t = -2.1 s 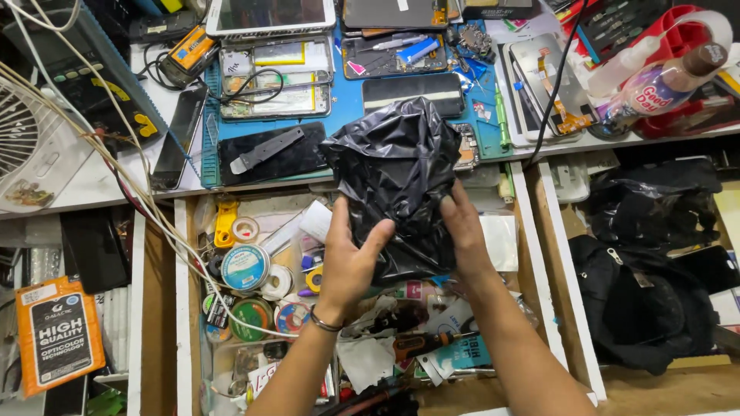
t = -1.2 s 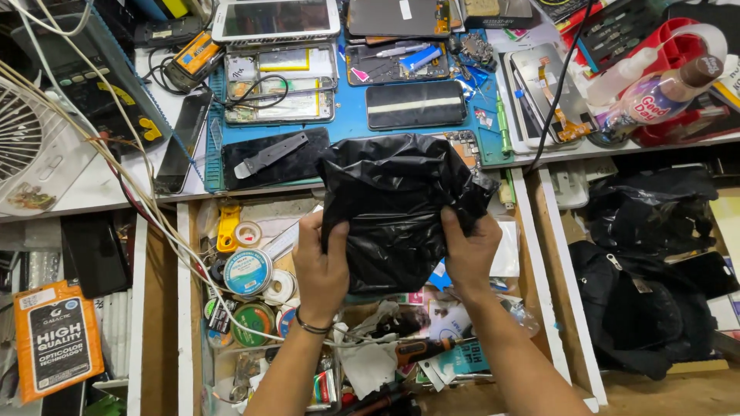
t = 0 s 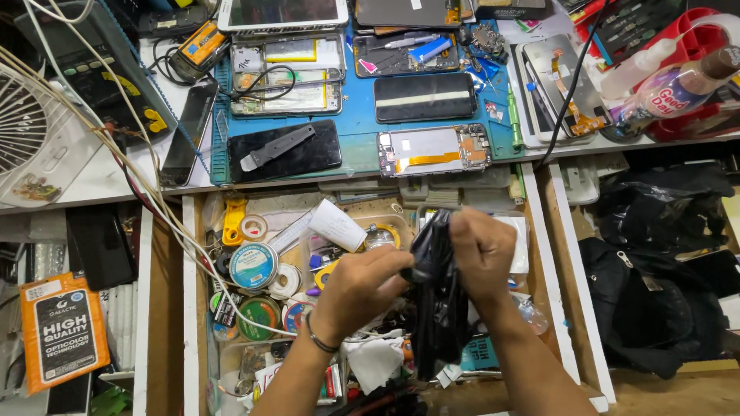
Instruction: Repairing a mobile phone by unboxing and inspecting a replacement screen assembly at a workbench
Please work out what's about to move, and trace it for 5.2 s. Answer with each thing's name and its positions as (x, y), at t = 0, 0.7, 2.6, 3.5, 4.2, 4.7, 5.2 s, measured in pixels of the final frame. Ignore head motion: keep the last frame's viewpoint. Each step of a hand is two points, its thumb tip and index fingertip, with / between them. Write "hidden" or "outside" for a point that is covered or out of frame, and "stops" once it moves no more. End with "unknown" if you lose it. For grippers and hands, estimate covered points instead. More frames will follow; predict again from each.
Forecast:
black plastic bag: (439, 291) (427, 293) (428, 327) (470, 306) (469, 298) stops
black and white screen assembly box: hidden hidden hidden (267, 190) (381, 186) (387, 197) (355, 197)
left hand: (408, 270)/(409, 265) (422, 312)/(388, 339) unknown
right hand: (462, 216)/(475, 256) (462, 356)/(509, 346) (504, 361)/(477, 292) (522, 271)/(555, 279) (386, 249)/(372, 203) (410, 264)/(379, 209) (396, 256)/(404, 215)

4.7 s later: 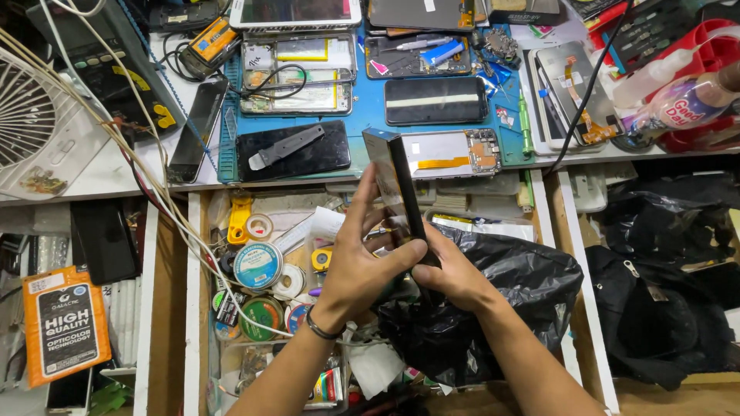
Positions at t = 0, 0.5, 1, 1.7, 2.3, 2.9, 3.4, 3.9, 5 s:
black and white screen assembly box: (400, 199) (367, 198) (465, 203) (528, 217) (490, 289) (456, 261) (451, 246) (451, 244) (453, 236)
left hand: (415, 240)/(367, 163) (371, 212)/(298, 167) (406, 221)/(392, 209) (452, 265)/(442, 224) (478, 361)/(458, 240) (432, 296)/(432, 208) (403, 274)/(419, 213) (411, 271)/(418, 213) (400, 257)/(383, 264)
right hand: (422, 267)/(390, 210) (407, 258)/(416, 217) (525, 257)/(494, 166) (582, 219)/(530, 162) (454, 295)/(475, 194) (438, 254)/(478, 206) (434, 254)/(459, 206) (435, 251)/(456, 203) (445, 245)/(459, 196)

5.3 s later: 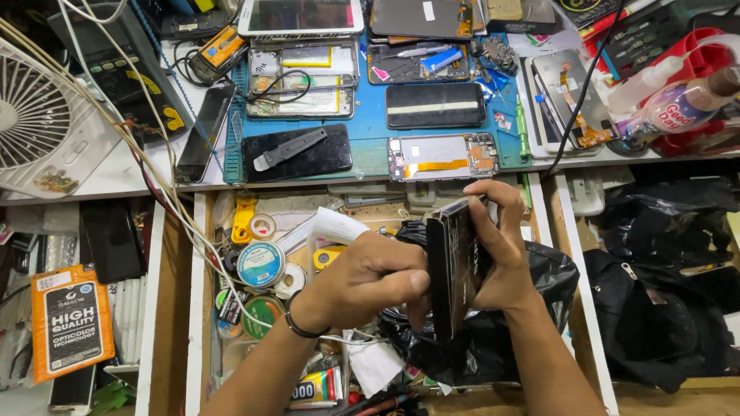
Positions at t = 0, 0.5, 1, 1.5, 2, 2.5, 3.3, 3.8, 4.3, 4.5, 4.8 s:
black and white screen assembly box: (456, 263) (459, 236) (472, 226) (480, 224) (468, 217) (466, 206) (503, 178) (551, 177) (537, 184) (535, 187) (485, 197)
black sleeve with gold logo: hidden hidden hidden hidden hidden (382, 200) (284, 160) (315, 182) (312, 247) (320, 271) (301, 276)
white paper receipt: (340, 225) (340, 225) (340, 225) (340, 225) (340, 225) (340, 225) (340, 225) (340, 225) (340, 225) (340, 225) (354, 229)
left hand: (430, 281)/(420, 311) (422, 249)/(405, 196) (414, 253)/(437, 239) (423, 241)/(429, 227) (408, 227)/(411, 230) (350, 198)/(351, 207) (271, 174)/(235, 153) (300, 159)/(307, 127) (327, 213)/(338, 201) (335, 243)/(337, 233) (393, 267)/(388, 193)
right hand: (437, 267)/(470, 201) (438, 247)/(482, 191) (458, 228)/(513, 189) (467, 229)/(505, 202) (450, 224)/(475, 188) (437, 216)/(484, 170) (475, 202)/(561, 155) (551, 203)/(563, 165) (560, 193)/(535, 180) (560, 186)/(530, 180) (506, 207)/(496, 191)

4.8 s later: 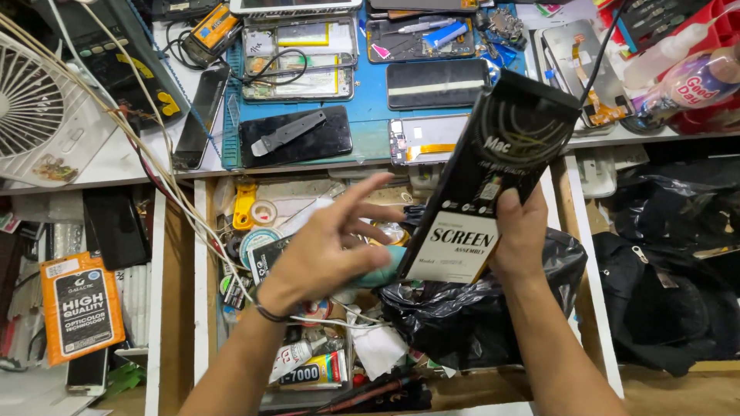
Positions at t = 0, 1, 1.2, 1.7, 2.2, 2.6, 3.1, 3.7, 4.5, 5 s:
black plastic bag: (474, 306) (474, 306) (474, 306) (501, 291) (511, 284) (527, 270) (551, 266) (458, 245) (294, 276) (79, 317)
black and white screen assembly box: (488, 179) (509, 174) (473, 183) (239, 157) (399, 323) (411, 337) hidden hidden hidden hidden
white paper receipt: (355, 221) (400, 235) (445, 202) (201, 161) (393, 304) (428, 293) hidden hidden hidden hidden
left hand: (391, 253)/(386, 177) (372, 235)/(381, 225) (413, 229)/(408, 218) (209, 199)/(183, 203) (369, 306)/(358, 299) (409, 301)/(405, 293) (449, 294)/(447, 303) (422, 268)/(434, 243) unknown
right hand: (510, 189)/(500, 172) (523, 179)/(512, 160) (500, 199)/(478, 170) (466, 310)/(452, 313) (560, 288)/(552, 320) (492, 326)/(534, 344) (410, 397)/(412, 367) (472, 258)/(487, 219) (407, 279)/(389, 242) (529, 185)/(535, 171)

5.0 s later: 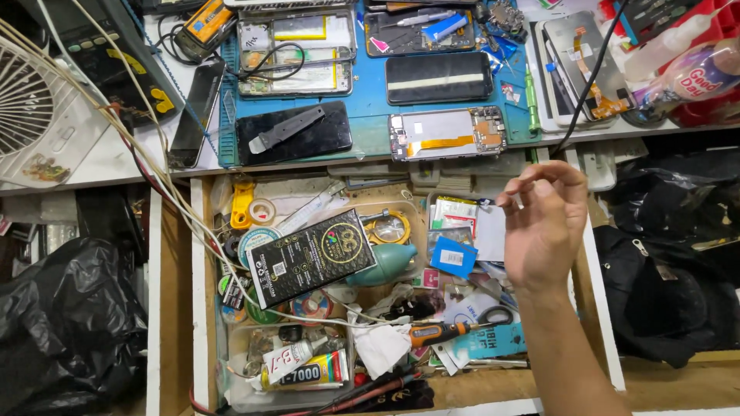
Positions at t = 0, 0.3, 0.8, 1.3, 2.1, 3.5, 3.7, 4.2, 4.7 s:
black sleeve with gold logo: (311, 258) (311, 258) (332, 245) (453, 264) (564, 208) (555, 198) (559, 192) stops
replacement phone screen: hidden hidden hidden hidden hidden (500, 306) (478, 317) (495, 307) (500, 305)
right hand: (538, 181)/(545, 167) (493, 201)/(458, 218) (458, 213)/(450, 185) (477, 232)/(419, 198) (610, 201)/(522, 158) (612, 174)/(521, 140) (618, 166)/(524, 142) (628, 172)/(521, 144) (622, 170)/(524, 143)

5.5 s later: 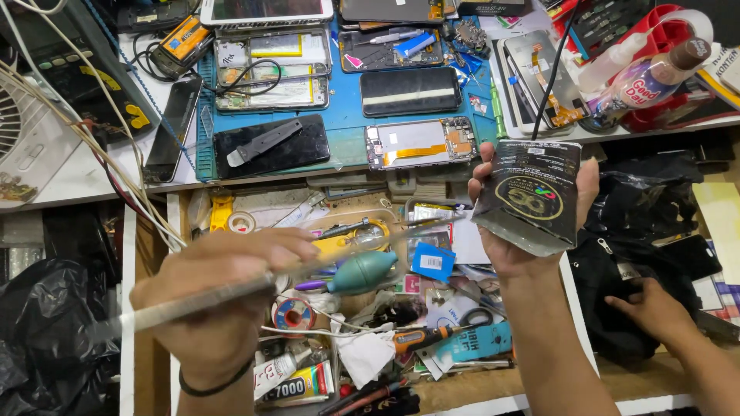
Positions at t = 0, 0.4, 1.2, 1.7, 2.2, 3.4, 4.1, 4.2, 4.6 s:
black sleeve with gold logo: (528, 194) (502, 180) (430, 257) stops
replacement phone screen: (272, 277) (237, 210) (299, 246) (322, 238) (306, 227) (308, 229) (306, 230) (303, 230) (303, 239)
phone frame with orange flex cable: (422, 143) (422, 143) (422, 143) (422, 143) (422, 143) (422, 143) (421, 149) (422, 154) (419, 191)
left hand: (268, 303)/(259, 263) (221, 209)/(226, 172) (252, 219)/(306, 184) (275, 235)/(352, 202) (263, 225)/(329, 193) (269, 230)/(327, 198) (267, 232)/(320, 195) (266, 232)/(316, 195) (295, 246)/(327, 195)
right hand: (592, 168)/(505, 143) (529, 180)/(495, 141) (438, 228)/(441, 204) (362, 257)/(349, 268) (431, 182)/(427, 143) (433, 164)/(422, 180) (430, 158)/(427, 174) (434, 162)/(431, 176) (442, 198)/(447, 216)

